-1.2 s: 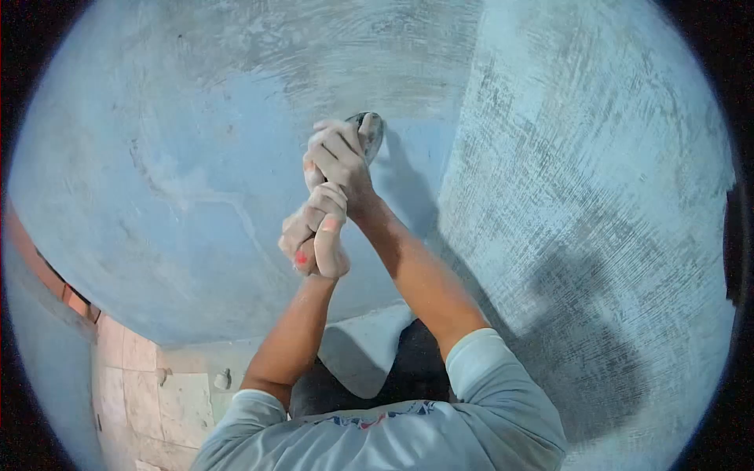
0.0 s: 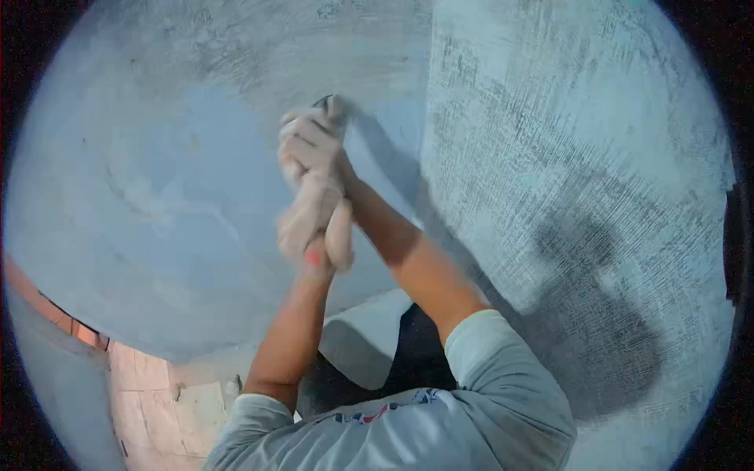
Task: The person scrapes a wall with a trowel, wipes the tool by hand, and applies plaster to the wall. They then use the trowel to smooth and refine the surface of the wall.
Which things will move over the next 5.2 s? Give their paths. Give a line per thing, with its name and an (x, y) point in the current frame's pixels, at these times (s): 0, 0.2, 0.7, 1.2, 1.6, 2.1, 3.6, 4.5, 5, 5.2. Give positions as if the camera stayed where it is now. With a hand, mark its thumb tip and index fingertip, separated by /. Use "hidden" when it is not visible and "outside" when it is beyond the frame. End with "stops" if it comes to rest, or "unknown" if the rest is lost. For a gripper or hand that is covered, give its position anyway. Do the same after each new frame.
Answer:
metal trowel with wooden handle: (322, 171) (305, 190) (330, 157) (321, 180) (318, 183) (325, 173) (313, 203) (333, 193) (347, 175) (375, 195)
left hand: (333, 200)/(334, 206) (324, 226)/(324, 232) (323, 196)/(325, 206) (363, 206)/(353, 225) (334, 230)/(331, 242) (323, 211)/(321, 223) (326, 234)/(327, 241) (345, 225)/(344, 235) (344, 209)/(344, 219) (393, 231)/(387, 237)
right hand: (286, 166)/(288, 156) (274, 181)/(279, 176) (292, 159)/(298, 151) (280, 170)/(285, 169) (282, 163)/(288, 170) (287, 170)/(294, 166) (284, 196)/(290, 189) (295, 183)/(299, 181) (314, 169)/(321, 171) (353, 174)/(357, 160)

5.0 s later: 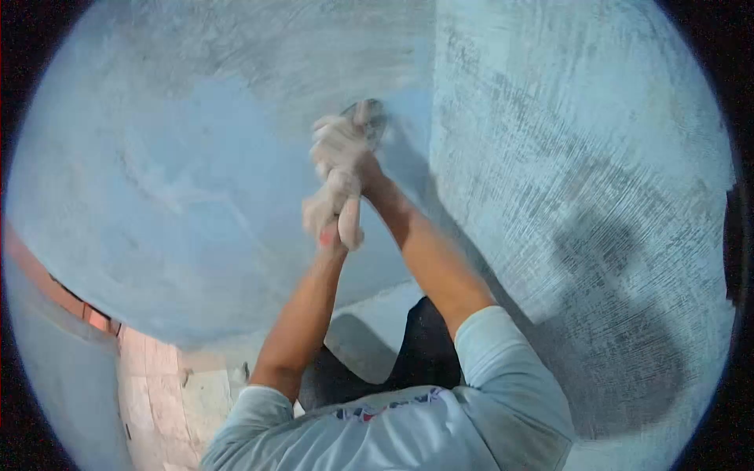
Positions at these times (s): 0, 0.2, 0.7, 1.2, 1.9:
metal trowel with wooden handle: (349, 165) (375, 185) (397, 231) (342, 176) (350, 173)
left hand: (345, 198)/(345, 208) (389, 219)/(384, 226) (407, 309)/(406, 271) (246, 38)/(234, 1) (245, 42)/(236, 2)
right hand: (317, 159)/(324, 161) (355, 164)/(360, 150) (377, 207)/(375, 202) (324, 162)/(318, 160) (323, 146)/(321, 147)

